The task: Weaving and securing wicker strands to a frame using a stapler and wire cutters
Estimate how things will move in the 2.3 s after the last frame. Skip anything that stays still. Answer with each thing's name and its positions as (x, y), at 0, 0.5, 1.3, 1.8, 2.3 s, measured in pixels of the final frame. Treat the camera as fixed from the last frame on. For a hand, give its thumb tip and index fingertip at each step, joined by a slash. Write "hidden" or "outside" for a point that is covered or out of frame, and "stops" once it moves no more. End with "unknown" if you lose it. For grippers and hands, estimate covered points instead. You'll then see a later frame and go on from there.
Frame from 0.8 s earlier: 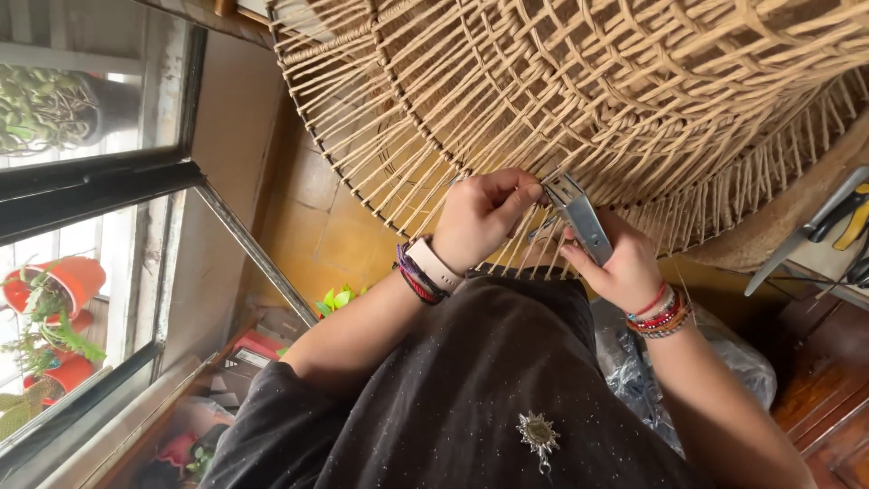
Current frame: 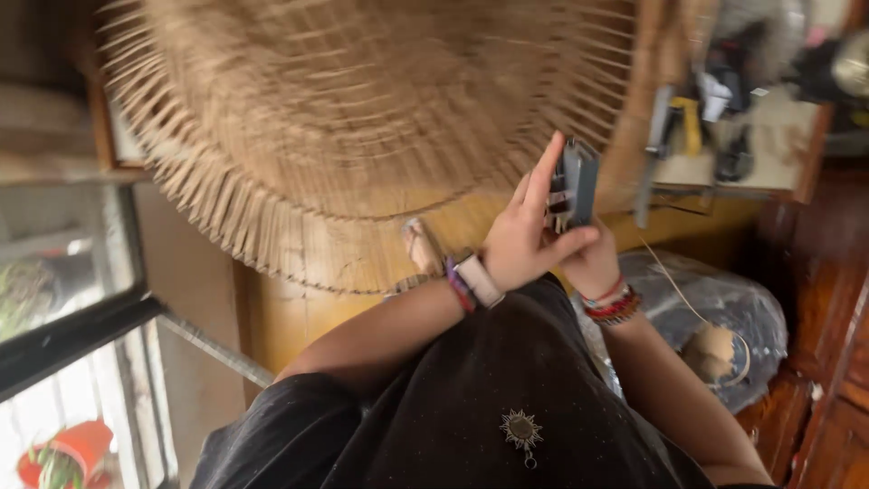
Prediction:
grey metal staple gun: (576, 183) (654, 110) (659, 126) stops
yellow and black pliers: (683, 120) (670, 111) (696, 153) (504, 210) (466, 217)
left hand: (596, 227)/(557, 128) (685, 137)/(649, 83) (710, 133)/(720, 120) (370, 238)/(355, 213) (361, 218)/(370, 207)
right hand: (542, 228)/(557, 215) (660, 143)/(671, 141) (687, 188)/(690, 179) (514, 247)/(495, 243) (501, 243)/(480, 231)

